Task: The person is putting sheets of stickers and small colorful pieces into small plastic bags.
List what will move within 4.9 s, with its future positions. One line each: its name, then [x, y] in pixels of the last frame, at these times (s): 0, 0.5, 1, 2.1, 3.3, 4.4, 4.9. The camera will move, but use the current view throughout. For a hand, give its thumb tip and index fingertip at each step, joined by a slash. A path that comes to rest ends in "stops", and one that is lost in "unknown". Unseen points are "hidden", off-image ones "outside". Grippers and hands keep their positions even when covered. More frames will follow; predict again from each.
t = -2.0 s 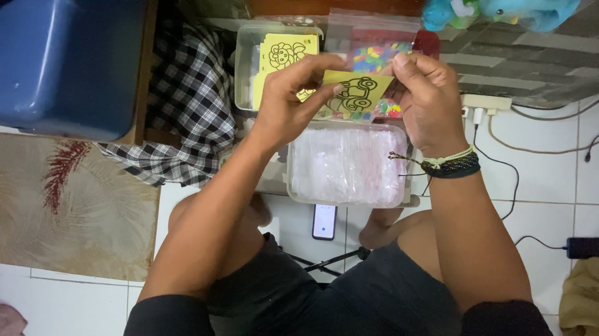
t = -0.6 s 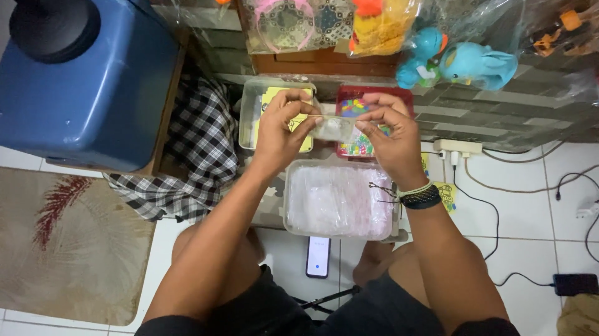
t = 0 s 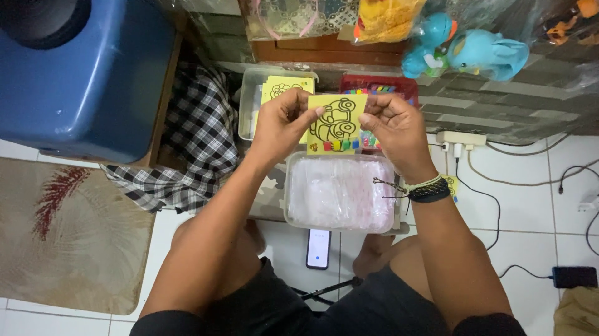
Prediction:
bagged yellow car picture card with colored pieces: [336, 123] [354, 114] [459, 130] [415, 193] [445, 175] hidden hidden
left hand: [321, 111]/[316, 109] [323, 106]/[320, 105] [316, 124]/[315, 119] [272, 144]/[276, 132] [313, 183]/[319, 174] [307, 144]/[319, 128] [291, 126]/[297, 113]
right hand: [361, 116]/[366, 100] [377, 101]/[382, 95] [489, 128]/[492, 123] [421, 199]/[429, 188] [468, 129]/[475, 112] [343, 160]/[345, 140] [345, 162]/[347, 157]

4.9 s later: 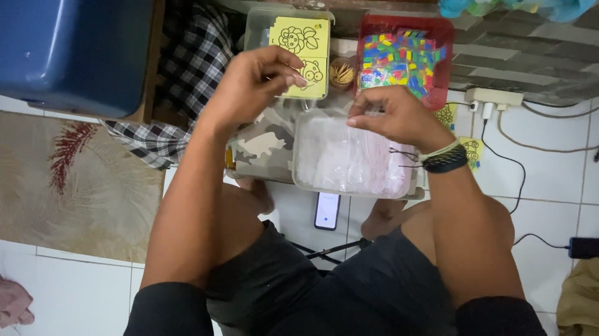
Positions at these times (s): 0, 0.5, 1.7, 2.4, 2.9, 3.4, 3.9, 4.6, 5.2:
small clear plastic bag: [323, 101] [355, 94] [357, 57] [347, 78] [346, 83] [344, 86] [342, 84] [250, 26] [215, 19]
left hand: [293, 84]/[300, 68] [313, 118]/[319, 85] [342, 89]/[339, 70] [340, 100]/[339, 97] [340, 102]/[345, 95] [335, 104]/[337, 101] [336, 114]/[340, 107] [259, 52]/[253, 40] [226, 62]/[221, 51]
right hand: [353, 125]/[355, 121] [388, 79]/[390, 75] [370, 80]/[374, 77] [352, 100]/[364, 56] [352, 102]/[359, 72] [353, 107]/[355, 93] [354, 96]/[360, 99] [339, 95]/[332, 83] [289, 52]/[299, 36]

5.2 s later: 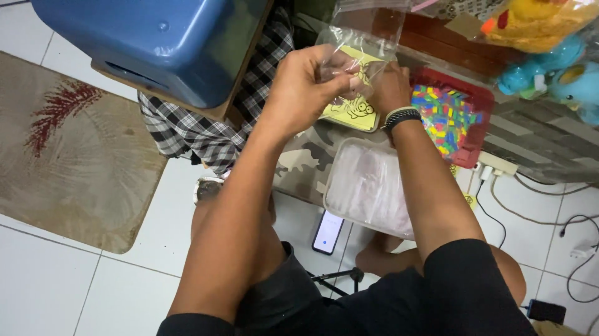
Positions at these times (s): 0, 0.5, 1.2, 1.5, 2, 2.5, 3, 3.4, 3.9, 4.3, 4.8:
small clear plastic bag: [363, 45] [368, 52] [372, 53] [363, 49] [376, 58] [392, 67] [413, 133] [418, 141] [426, 156] [427, 151] [416, 159]
yellow sunflower picture card: [361, 67] [361, 67] [364, 71] [365, 73] [413, 137] [450, 134] [523, 115] [489, 117] [498, 112] [501, 119] [479, 122]
left hand: [353, 85]/[352, 73] [359, 82]/[358, 69] [361, 82]/[360, 69] [359, 74]/[358, 61] [375, 76]/[370, 69] [389, 98]/[387, 91] [405, 152]/[407, 142] [416, 163]/[419, 155] [421, 169]/[431, 156] [424, 172]/[434, 153] [413, 173]/[420, 157]
right hand: [357, 83]/[369, 72] [350, 90]/[362, 79] [349, 81]/[357, 69] [383, 72]/[381, 60] [432, 139]/[434, 131] [461, 146]/[499, 105] [538, 130]/[548, 134] [512, 130]/[523, 132] [514, 129]/[528, 128] [521, 132]/[540, 130] [501, 131]/[532, 102]

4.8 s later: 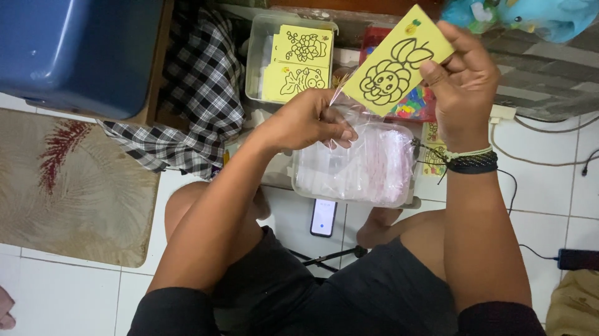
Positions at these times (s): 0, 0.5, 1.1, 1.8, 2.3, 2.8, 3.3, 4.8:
small clear plastic bag: [348, 119] [348, 118] [344, 124] [337, 121] [356, 109] [333, 82] [331, 84] [352, 98]
yellow sunflower picture card: [398, 63] [394, 65] [378, 82] [330, 132] [351, 117] [327, 92] [325, 93] [344, 109]
left hand: [347, 134]/[353, 116] [345, 127]/[354, 115] [352, 122]/[354, 117] [348, 115]/[352, 110] [338, 123]/[343, 110] [310, 96]/[317, 79] [310, 99]/[312, 89] [327, 112]/[332, 101]
right hand: [425, 67]/[442, 27] [422, 66]/[438, 30] [410, 71]/[413, 49] [354, 119]/[355, 112] [383, 89]/[386, 88] [421, 61]/[419, 59] [413, 104]/[409, 88] [412, 66]/[408, 57]

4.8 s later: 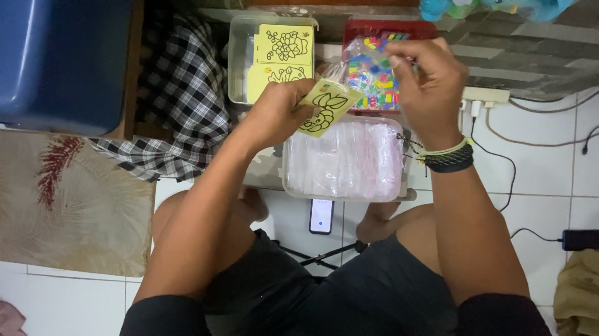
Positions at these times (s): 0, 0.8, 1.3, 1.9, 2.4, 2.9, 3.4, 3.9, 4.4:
small clear plastic bag: [335, 96] [343, 98] [343, 92] [347, 88] [345, 92] [342, 80] [334, 74] [303, 54] [303, 60]
yellow sunflower picture card: [328, 107] [336, 110] [337, 104] [339, 102] [339, 103] [338, 93] [330, 87] [303, 60] [303, 64]
strip of small colorful packets: [376, 51] [359, 91] [349, 96] [337, 104] [329, 120] [333, 111] [321, 107] [300, 81] [298, 86]
left hand: [311, 112]/[316, 101] [324, 118]/[332, 106] [324, 110]/[331, 101] [322, 112]/[331, 97] [322, 100]/[318, 104] [326, 97]/[325, 91] [315, 89]/[314, 84] [286, 62]/[287, 44] [285, 71]/[283, 64]
right hand: [391, 59]/[387, 50] [362, 78]/[365, 67] [372, 87]/[377, 59] [369, 86]/[372, 82] [378, 76]/[380, 64] [368, 74]/[370, 73] [368, 59]/[365, 65] [383, 74]/[375, 66] [353, 106]/[359, 99]

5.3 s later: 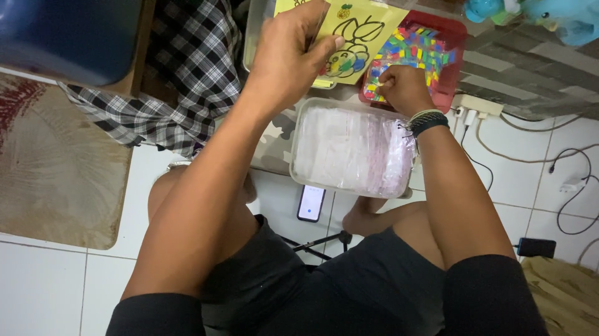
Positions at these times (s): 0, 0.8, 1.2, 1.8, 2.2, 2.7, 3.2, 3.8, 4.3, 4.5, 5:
small clear plastic bag: [358, 37] [386, 51] [393, 77] [390, 78] [392, 78] [400, 73] [403, 70] [399, 65] [401, 69] [394, 72] [373, 71]
yellow sunflower picture card: [358, 42] [375, 63] [381, 91] [378, 91] [381, 90] [389, 88] [395, 84] [382, 86] [390, 84] [384, 87] [372, 75]
strip of small colorful packets: [344, 66] [363, 86] [368, 106] [367, 104] [369, 106] [375, 108] [388, 98] [383, 99] [379, 100] [373, 103] [365, 92]
wooden toothpick: [382, 85] [485, 44] [466, 48] [446, 55] [402, 76] hidden hidden hidden hidden hidden hidden
left hand: [336, 44]/[335, 33] [359, 66]/[347, 64] [362, 90]/[359, 83] [362, 89]/[369, 66] [362, 91]/[362, 84] [373, 88]/[375, 83] [378, 87]/[386, 73] [376, 56]/[383, 27] [377, 75]/[399, 46] [372, 73]/[391, 51] [364, 56]/[376, 36]
right hand: [382, 92]/[382, 84] [470, 53]/[528, 19] [467, 44]/[507, 33] [450, 54]/[470, 38] [424, 63]/[432, 55] [437, 62]/[474, 1] [441, 63]/[439, 60] [416, 61]/[403, 74] [435, 50]/[419, 61] [428, 54]/[417, 73] [406, 69]/[414, 38]

